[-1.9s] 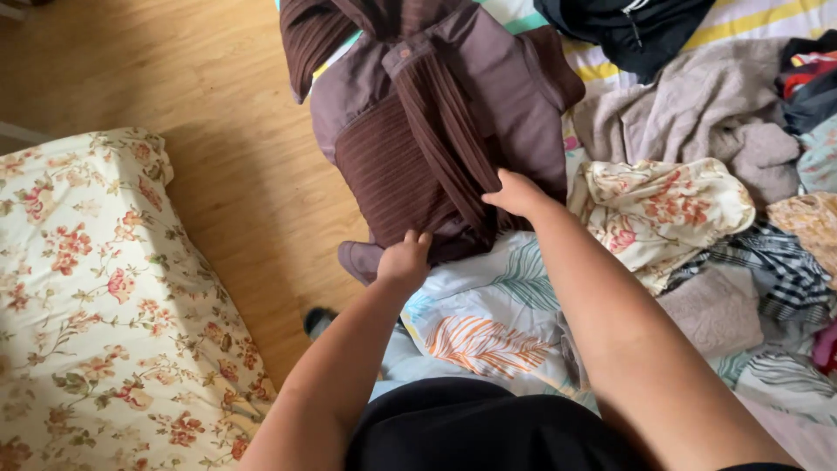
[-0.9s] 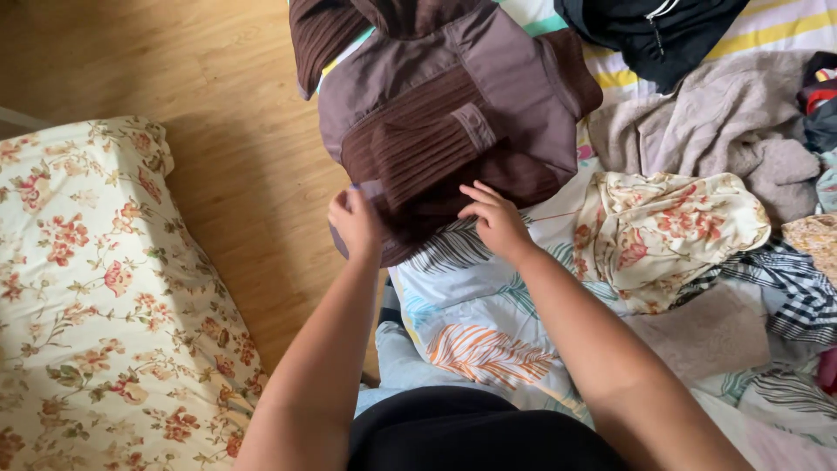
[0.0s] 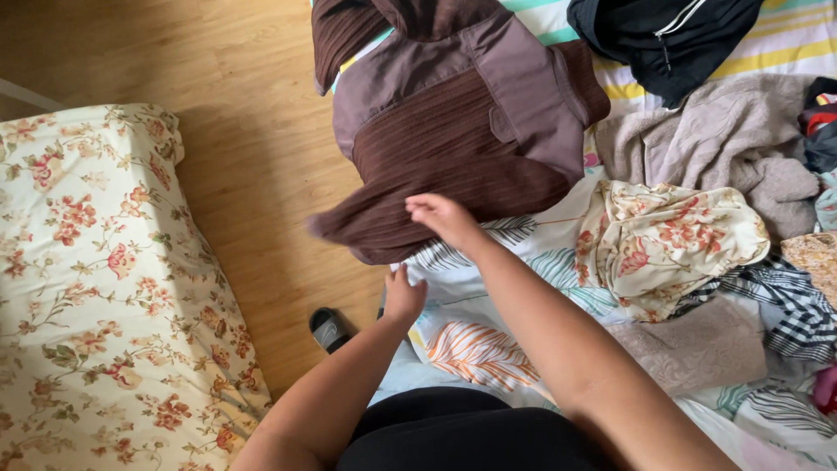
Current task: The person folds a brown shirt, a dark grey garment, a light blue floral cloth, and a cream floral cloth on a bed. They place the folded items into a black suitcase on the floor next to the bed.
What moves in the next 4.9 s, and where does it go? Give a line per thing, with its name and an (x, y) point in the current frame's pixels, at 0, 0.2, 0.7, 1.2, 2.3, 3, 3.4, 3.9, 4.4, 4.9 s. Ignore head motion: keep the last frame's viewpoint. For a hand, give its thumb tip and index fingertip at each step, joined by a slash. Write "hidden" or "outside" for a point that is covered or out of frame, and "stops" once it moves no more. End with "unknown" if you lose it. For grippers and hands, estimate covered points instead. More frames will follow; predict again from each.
brown ribbed shirt: (451, 131) (446, 126) (445, 114) (438, 114) (475, 178) (481, 140) (475, 132) (492, 142) (509, 165) (502, 175)
left hand: (420, 284)/(396, 264) (431, 248)/(426, 217) (443, 246)/(449, 206) (446, 237)/(446, 202) (426, 81)/(420, 80) (465, 196)/(474, 171) (421, 142)/(429, 104) (424, 158)/(425, 146) (421, 170)/(415, 153) (384, 218)/(365, 211)
right hand: (415, 213)/(408, 201) (483, 184)/(479, 185) (495, 158)/(496, 160) (516, 156)/(527, 170) (499, 85)/(510, 65) (514, 132)/(521, 119) (536, 175)/(537, 170) (443, 162)/(442, 145) (444, 172)/(444, 147) (459, 181)/(450, 179)

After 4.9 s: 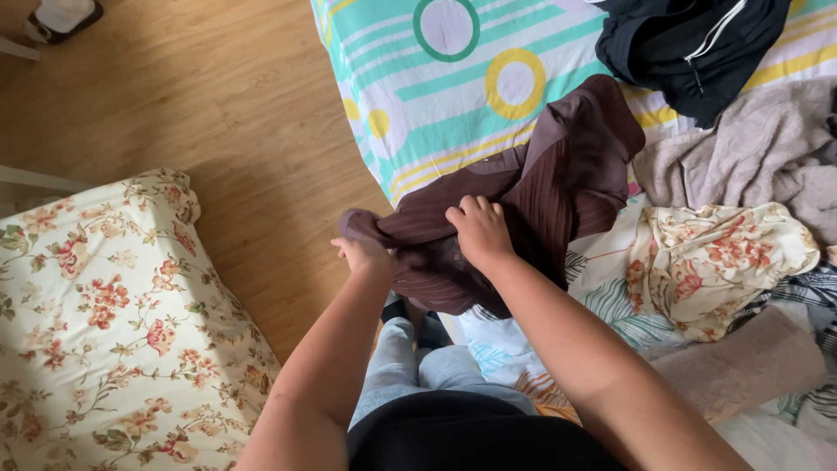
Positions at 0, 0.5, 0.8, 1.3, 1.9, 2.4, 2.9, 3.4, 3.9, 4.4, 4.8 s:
brown ribbed shirt: (504, 209) (503, 213) (513, 203) (515, 194) (534, 185) (557, 186) (539, 196) (525, 194) (524, 191) (526, 188) (540, 199)
left hand: (385, 257)/(365, 251) (376, 266)/(370, 255) (368, 293)/(364, 269) (502, 210)/(495, 194) (556, 292)/(567, 252) (629, 307)/(622, 282) (509, 243)/(501, 228) (514, 266)/(526, 227) (526, 235)/(522, 189) (489, 200)/(470, 191) (423, 262)/(411, 261)
right hand: (461, 221)/(452, 220) (386, 264)/(372, 248) (404, 263)/(390, 242) (538, 160)/(556, 142) (576, 192)/(588, 186) (596, 194)/(604, 169) (594, 194)/(583, 186) (564, 192)/(568, 179) (577, 154)/(610, 131) (534, 187)/(535, 173) (457, 249)/(450, 212)

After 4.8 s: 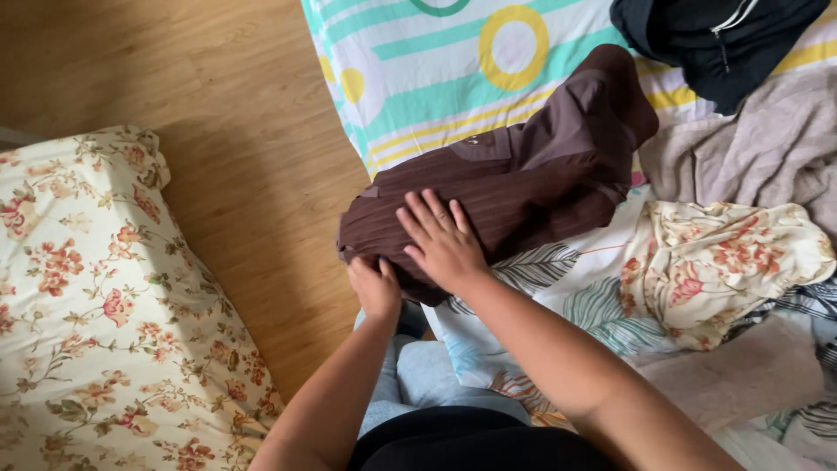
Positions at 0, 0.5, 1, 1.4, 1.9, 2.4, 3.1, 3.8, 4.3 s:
brown ribbed shirt: (500, 196) (515, 183) (522, 172) (621, 124) (639, 128) (636, 126) (562, 179) (599, 316) outside
left hand: (382, 259)/(371, 258) (430, 261)/(429, 249) (439, 223)/(428, 199) (639, 140)/(612, 89) (608, 194)/(633, 170) (613, 187)/(636, 163) (597, 101)/(568, 98) (667, 242)/(618, 275) outside
right hand: (407, 250)/(397, 211) (432, 233)/(426, 194) (466, 203)/(469, 161) (551, 172)/(539, 141) (665, 159)/(686, 141) (667, 159)/(692, 143) (634, 214)/(644, 234) (664, 394)/(615, 352) outside

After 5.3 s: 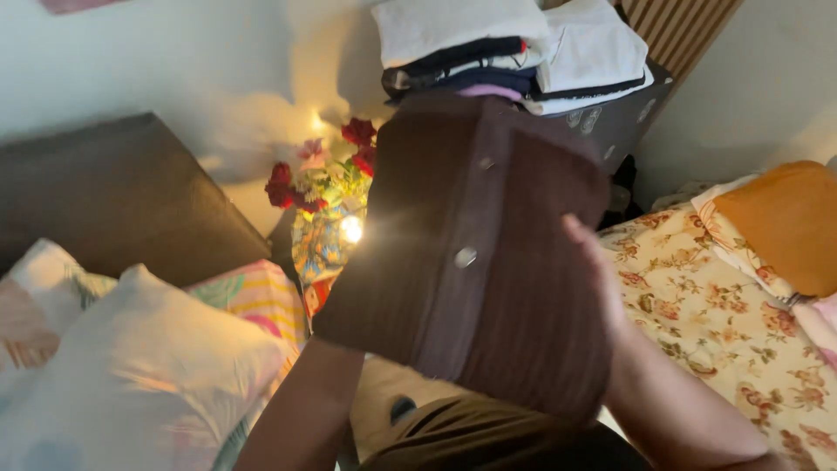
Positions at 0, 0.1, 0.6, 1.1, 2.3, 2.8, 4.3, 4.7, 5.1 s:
brown ribbed shirt: (471, 249) (531, 208) (560, 78) (528, 59) (502, 97) (488, 106) outside stops
left hand: (384, 207)/(385, 197) (412, 167)/(406, 155) (523, 95)/(518, 48) (504, 191)/(511, 146) (503, 184)/(503, 120) (494, 193)/(504, 138) (434, 183)/(431, 129) (410, 195)/(399, 142) (350, 226)/(325, 173)
right hand: (561, 220)/(511, 243) (660, 184)/(595, 180) (669, 113)/(627, 69) (583, 110)/(557, 66) (509, 210)/(475, 205) (507, 157)/(554, 115) (446, 188)/(450, 130) (425, 199)/(420, 139) (366, 226)/(352, 174)

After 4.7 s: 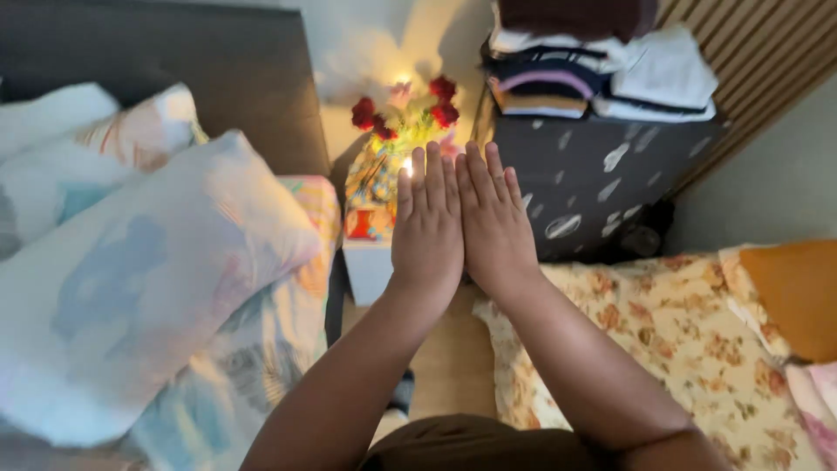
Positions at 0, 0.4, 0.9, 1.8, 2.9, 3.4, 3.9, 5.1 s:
left hand: (447, 199)/(441, 149) (390, 224)/(372, 173) (162, 395)/(110, 363) outside outside outside outside outside
right hand: (461, 204)/(460, 148) (403, 226)/(394, 177) (173, 389)/(129, 350) outside outside outside outside outside

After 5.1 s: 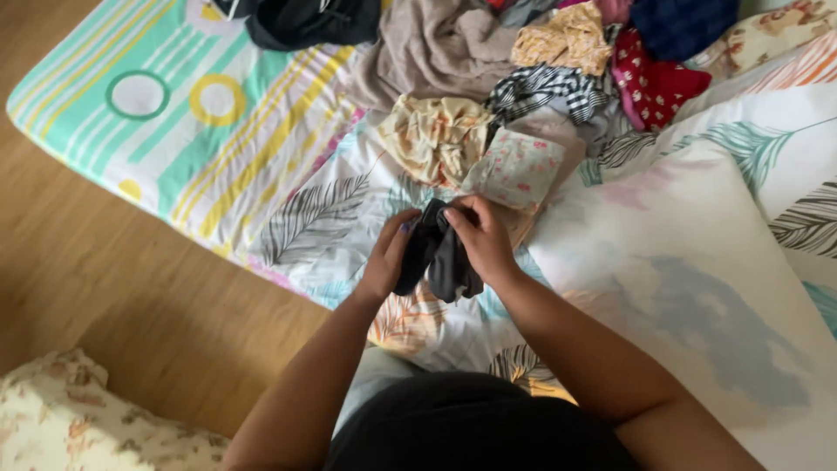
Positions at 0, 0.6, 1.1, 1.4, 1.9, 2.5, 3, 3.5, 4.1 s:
dark grey garment: (438, 251) (362, 271) (266, 302) (233, 269) (266, 251) (223, 264) (263, 292) (258, 283) (276, 291)
left hand: (404, 229)/(413, 212) (306, 224)/(313, 229) (245, 253)/(247, 232) (247, 260)/(251, 252) (221, 249)/(221, 236) (145, 295)/(134, 285) (270, 310)/(248, 277) (225, 300)/(214, 281) (240, 314)/(215, 297)
right hand: (448, 213)/(452, 210) (398, 218)/(401, 219) (282, 244)/(284, 232) (237, 224)/(236, 204) (261, 207)/(266, 168) (234, 202)/(224, 190) (264, 263)/(261, 254) (286, 233)/(278, 222) (298, 227)/(270, 204)

